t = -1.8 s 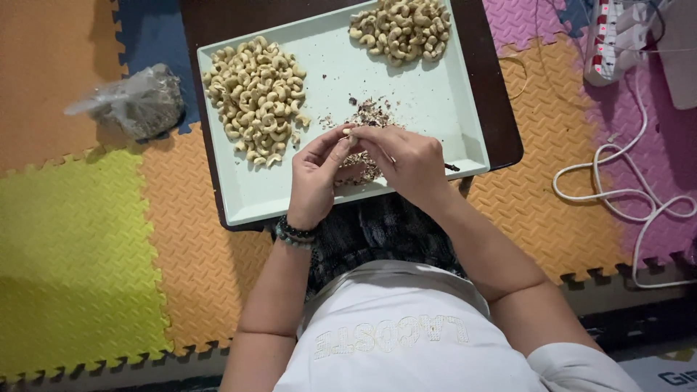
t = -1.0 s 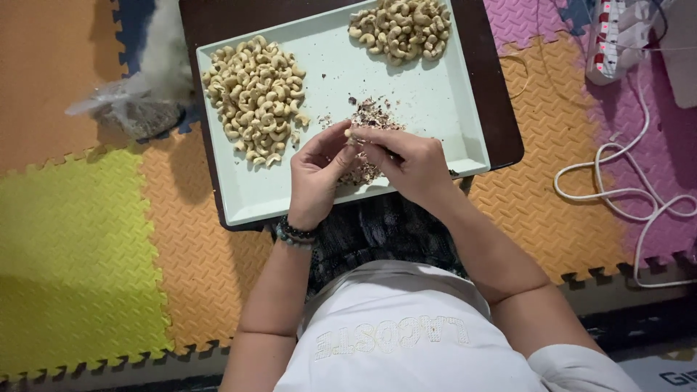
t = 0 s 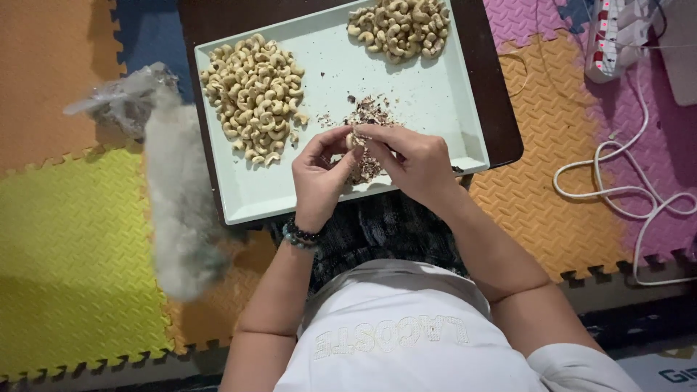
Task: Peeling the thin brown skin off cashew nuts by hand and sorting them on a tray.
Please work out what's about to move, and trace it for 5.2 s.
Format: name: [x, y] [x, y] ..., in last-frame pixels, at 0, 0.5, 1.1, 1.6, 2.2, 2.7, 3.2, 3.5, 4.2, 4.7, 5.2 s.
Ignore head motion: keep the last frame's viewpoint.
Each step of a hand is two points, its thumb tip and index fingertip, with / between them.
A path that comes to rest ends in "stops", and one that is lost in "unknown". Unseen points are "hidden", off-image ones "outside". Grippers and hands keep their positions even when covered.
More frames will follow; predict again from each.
small black-handled knife: [407, 152] [411, 154] [411, 152] [420, 126] [443, 37] [429, 50] [407, 108] [393, 135] [399, 138] [398, 140] [397, 144]
left hand: [363, 150]/[349, 129] [358, 151]/[348, 134] [363, 154]/[353, 134] [321, 135]/[310, 114] [295, 107]/[287, 92] [319, 139]/[327, 103] [334, 121]/[333, 108] [335, 128]/[332, 116] [343, 135]/[336, 124] stops
right hand: [368, 140]/[355, 129] [365, 152]/[356, 143] [367, 147]/[355, 136] [393, 124]/[382, 95] [396, 27]/outside [390, 46]/[373, 5] [363, 95]/[357, 43] [351, 130]/[340, 111] [363, 124]/[350, 115] [352, 136]/[344, 123] [353, 137]/[345, 123]

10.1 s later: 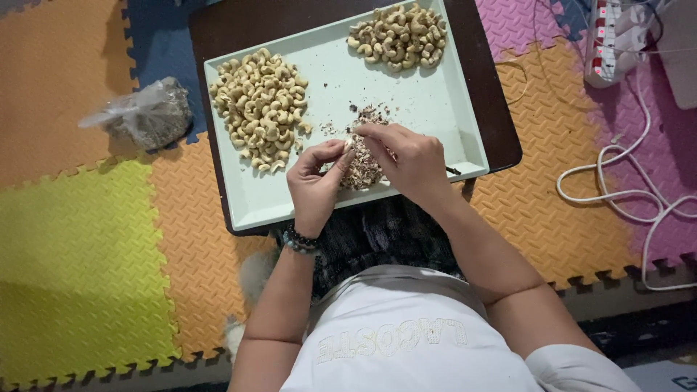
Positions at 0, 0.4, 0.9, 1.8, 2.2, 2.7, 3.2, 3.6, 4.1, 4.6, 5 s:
small black-handled knife: [406, 151] [403, 152] [400, 153] [397, 151] [399, 150] [398, 157] [402, 154] [407, 150] [402, 153] [435, 108] [444, 55]
left hand: [351, 152]/[342, 147] [350, 151]/[340, 147] [347, 148]/[337, 130] [343, 151]/[336, 132] [344, 151]/[333, 132] [352, 156]/[338, 133] [356, 156]/[344, 134] [354, 154]/[346, 137] [356, 156]/[344, 135] [302, 117]/[293, 104] [281, 121]/[273, 106]
right hand: [365, 139]/[357, 131] [365, 138]/[356, 131] [362, 144]/[350, 135] [355, 146]/[345, 139] [361, 142]/[348, 136] [356, 151]/[345, 140] [359, 148]/[346, 130] [363, 149]/[347, 142] [361, 154]/[350, 143] [403, 100]/[392, 75] [401, 48]/[376, 37]

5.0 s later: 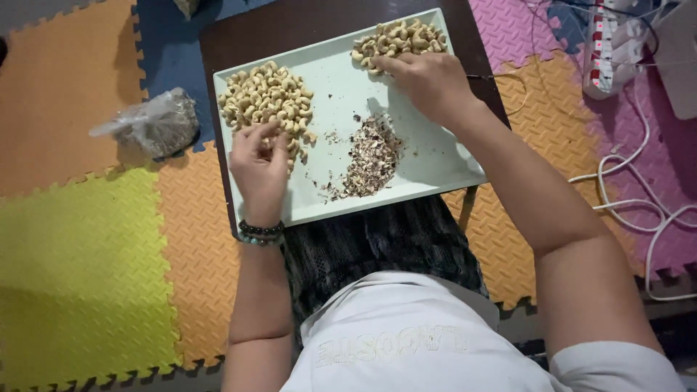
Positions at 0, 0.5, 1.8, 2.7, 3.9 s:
small black-handled knife: [441, 74] [441, 81] [394, 166] [400, 165] [400, 165]
left hand: [286, 136]/[278, 122] [345, 150]/[341, 134] [341, 158]/[339, 142] [350, 162]/[345, 150] [349, 161]/[347, 152]
right hand: [401, 68]/[377, 58] [411, 72]/[376, 41] [355, 160]/[345, 144] [361, 158]/[350, 149] [363, 158]/[348, 148]

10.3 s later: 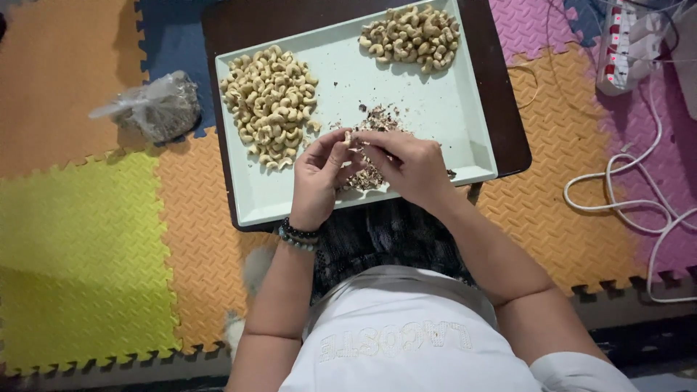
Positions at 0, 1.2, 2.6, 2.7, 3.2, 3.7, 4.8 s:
left hand: [341, 143]/[346, 132] [351, 149]/[344, 132] [353, 153]/[345, 135] [355, 153]/[347, 135] [344, 143]/[346, 136] [340, 144]/[349, 143] [358, 150]/[358, 134]
right hand: [369, 146]/[358, 138] [363, 147]/[354, 136] [368, 148]/[358, 142] [364, 151]/[356, 142] [373, 137]/[360, 129] [372, 138]/[359, 132] [369, 149]/[362, 96]

